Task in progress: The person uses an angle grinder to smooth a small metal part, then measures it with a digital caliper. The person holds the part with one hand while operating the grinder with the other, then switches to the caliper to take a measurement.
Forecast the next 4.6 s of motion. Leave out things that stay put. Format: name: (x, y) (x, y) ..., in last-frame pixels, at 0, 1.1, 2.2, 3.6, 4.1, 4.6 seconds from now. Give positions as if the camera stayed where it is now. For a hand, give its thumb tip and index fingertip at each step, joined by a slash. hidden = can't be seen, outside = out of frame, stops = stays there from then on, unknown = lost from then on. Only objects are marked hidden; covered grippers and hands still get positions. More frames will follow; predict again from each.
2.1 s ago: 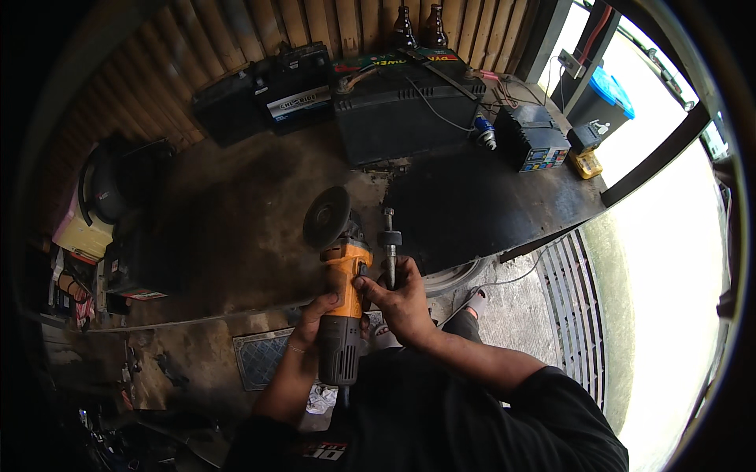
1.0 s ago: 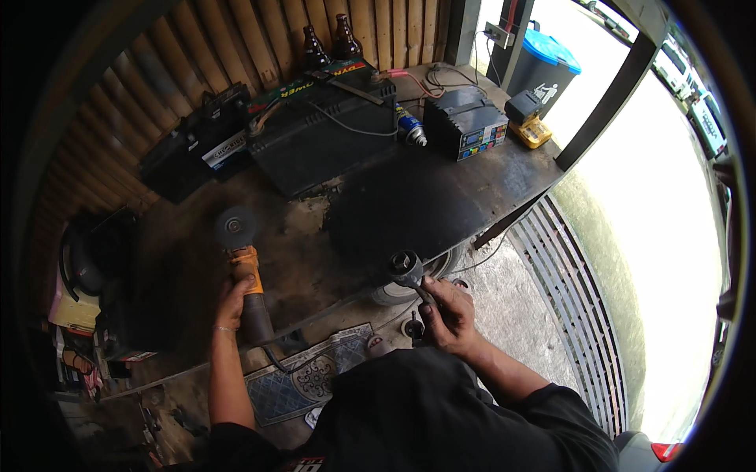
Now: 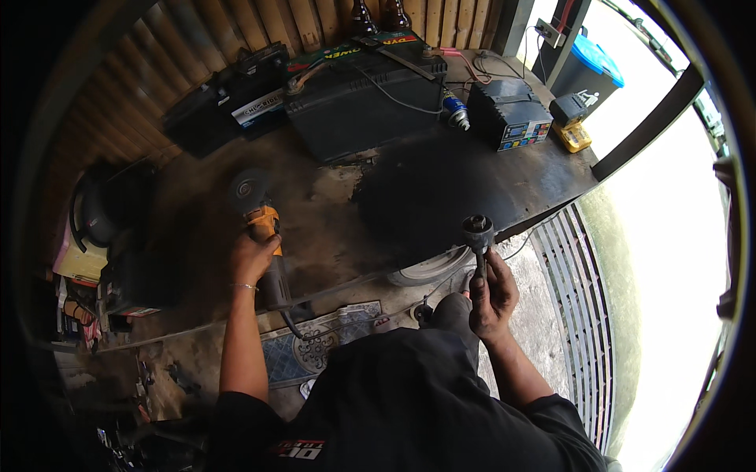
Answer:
metal bolt with dark bushing: (480, 245) (467, 248) (371, 227) (339, 217) (340, 231) (325, 242)
digital caliper: (393, 55) (393, 55) (393, 55) (391, 48) (413, 95) (393, 243)
left hand: (277, 239)/(260, 238) (284, 226)/(279, 229) (347, 243)/(342, 229) (339, 227)/(331, 225) (333, 246)/(330, 230) (315, 258)/(320, 238)
right hand: (475, 278)/(490, 246) (469, 284)/(478, 251) (387, 255)/(385, 228) (412, 66)/(418, 65) (444, 152)/(444, 134) (431, 295)/(429, 274)

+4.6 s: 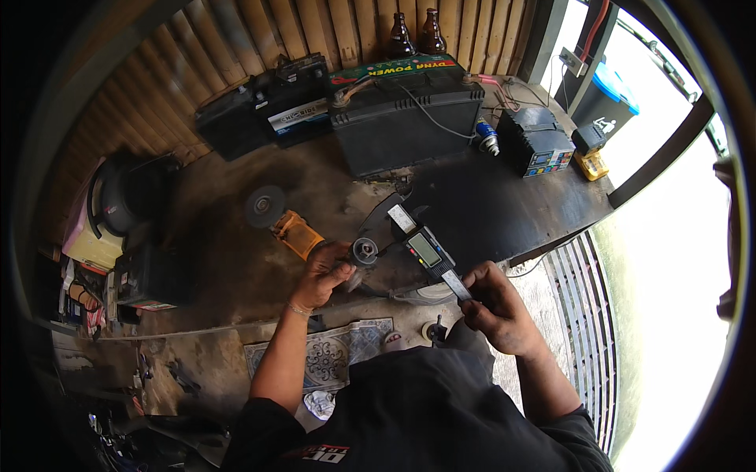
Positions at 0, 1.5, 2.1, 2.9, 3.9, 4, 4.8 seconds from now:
metal bolt with dark bushing: (360, 254) (340, 319) (478, 347) (446, 346) (523, 388) stops
digital caliper: (432, 258) (476, 319) (537, 396) (558, 402) (538, 426) (538, 427) (530, 427)
left hand: (349, 269)/(355, 250) (337, 330)/(325, 316) (481, 369)/(475, 360) (444, 359)/(433, 353) (516, 420)/(505, 416) (518, 422)/(506, 417) (511, 423)/(502, 417)
right hand: (464, 309)/(464, 290) (483, 334)/(469, 348) (548, 400)/(536, 410) (572, 407)/(558, 413) (551, 431)/(541, 435) (551, 432)/(540, 435) (546, 432)/(534, 437)

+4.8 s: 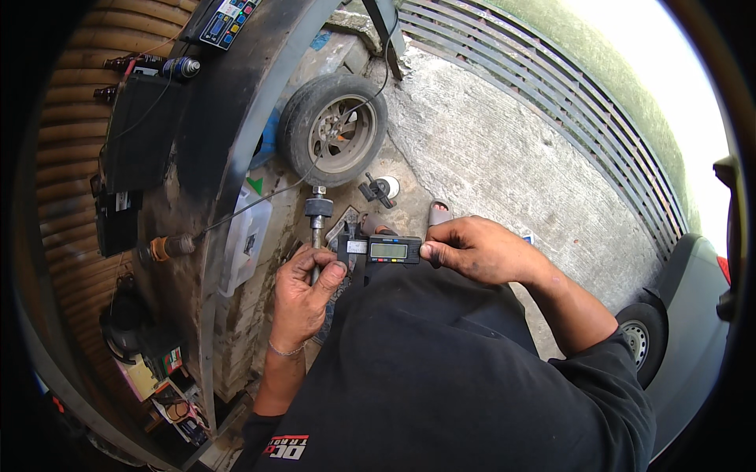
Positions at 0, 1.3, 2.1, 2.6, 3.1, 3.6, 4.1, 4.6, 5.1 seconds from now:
digital caliper: (404, 250) (394, 251) (392, 255) (392, 256) (393, 255) (390, 251) (389, 254) (392, 265) (395, 262)
left hand: (342, 266)/(335, 263) (338, 268)/(334, 271) (338, 273)/(333, 276) (340, 273)/(334, 277) (342, 269)/(337, 276) (341, 265)/(337, 275) (339, 269)/(334, 279) (350, 279)/(342, 285) (350, 273)/(342, 281)
right hand: (420, 251)/(434, 258) (409, 252)/(424, 260) (407, 257)/(427, 264) (407, 257)/(423, 260) (406, 277)/(405, 241) (403, 274)/(398, 229) (400, 278)/(396, 239) (395, 262)/(394, 266) (398, 252)/(397, 264)

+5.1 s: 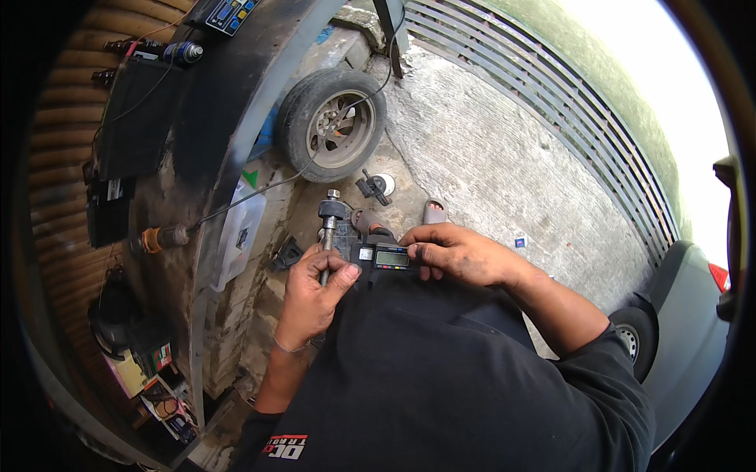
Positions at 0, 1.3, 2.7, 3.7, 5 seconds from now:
digital caliper: (403, 258) (402, 270) (399, 269) (399, 267) (405, 276)
right hand: (407, 248)/(404, 260) (403, 250)/(404, 272) (400, 295)/(400, 252) (403, 264)/(397, 264) (412, 257)/(398, 280)

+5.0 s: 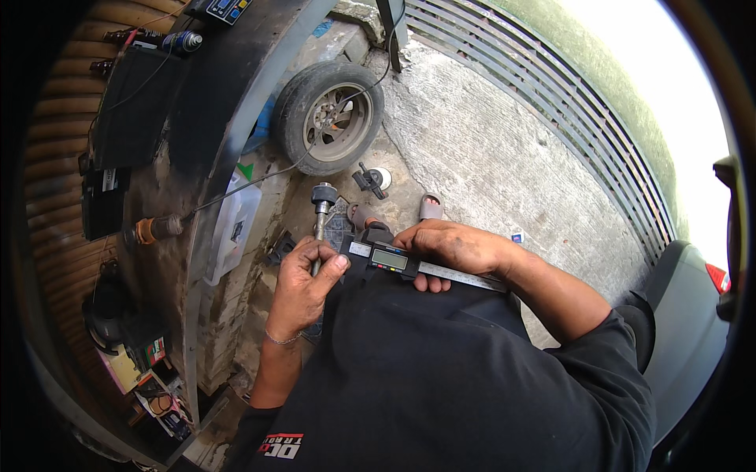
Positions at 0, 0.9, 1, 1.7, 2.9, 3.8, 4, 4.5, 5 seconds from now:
digital caliper: (403, 264) (397, 249) stops
right hand: (411, 244)/(396, 269) (413, 272)/(398, 235) (412, 271)/(397, 233) (409, 275)/(393, 234) (411, 272)/(394, 230) (408, 271)/(389, 226) (406, 276)/(395, 228) (401, 275)/(393, 231) (409, 270)/(400, 229)

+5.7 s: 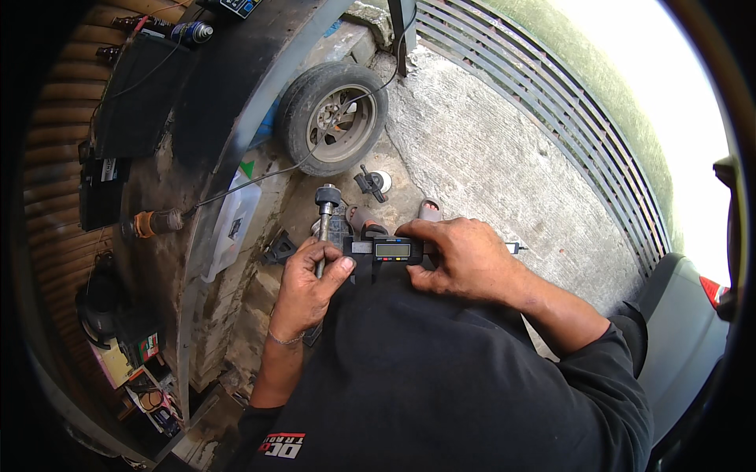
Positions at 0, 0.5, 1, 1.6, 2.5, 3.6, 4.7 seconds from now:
metal bolt with dark bushing: (325, 215) (328, 213) (332, 212) (341, 216) (353, 186) (410, 215) (483, 234)
digital caliper: (406, 250) (406, 247) (402, 248) (392, 246) (411, 241) (413, 289) (482, 311)
right hand: (419, 273)/(408, 232) (418, 269)/(409, 232) (406, 266)/(404, 235) (401, 254)/(400, 239) (435, 250)/(410, 223) (422, 283)/(415, 291) (490, 307)/(480, 306)

